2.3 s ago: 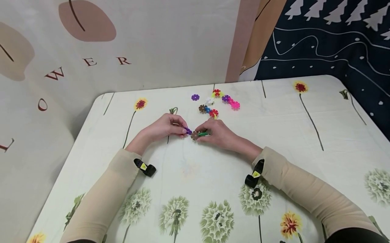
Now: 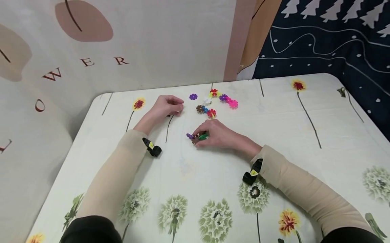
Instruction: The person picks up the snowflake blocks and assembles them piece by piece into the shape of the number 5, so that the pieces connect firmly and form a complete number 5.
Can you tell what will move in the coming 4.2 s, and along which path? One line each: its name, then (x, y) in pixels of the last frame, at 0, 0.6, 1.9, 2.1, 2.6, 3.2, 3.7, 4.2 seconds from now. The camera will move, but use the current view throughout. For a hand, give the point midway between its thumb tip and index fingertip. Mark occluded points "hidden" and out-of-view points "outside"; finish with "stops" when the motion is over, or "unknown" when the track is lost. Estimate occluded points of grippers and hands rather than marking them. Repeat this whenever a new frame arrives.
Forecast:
light purple snowflake block: (193, 97) (194, 96) (181, 115) (180, 122) (182, 130) (181, 136) (181, 138) (184, 142)
left hand: (178, 105) (188, 95) (175, 115) (174, 120) (177, 128) (176, 134) (176, 137) (179, 139)

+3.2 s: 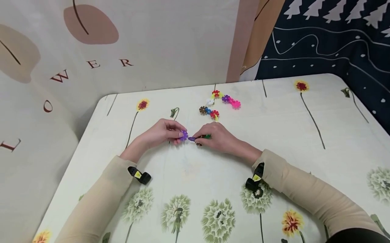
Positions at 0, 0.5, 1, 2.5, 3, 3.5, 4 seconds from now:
dark purple snowflake block: (192, 139) (192, 138) (193, 141) (198, 144) (198, 144) (200, 145) (204, 146)
light purple snowflake block: (183, 136) (183, 138) (187, 142) (192, 145) (192, 145) (193, 146) (196, 147)
multicolored snowflake block assembly: (209, 111) (208, 111) (206, 111) (207, 113) (208, 113) (206, 113) (202, 116)
left hand: (179, 134) (179, 137) (182, 139) (189, 110) (198, 106) (197, 109) (190, 113)
right hand: (189, 141) (190, 140) (191, 143) (207, 136) (208, 142) (208, 144) (211, 140)

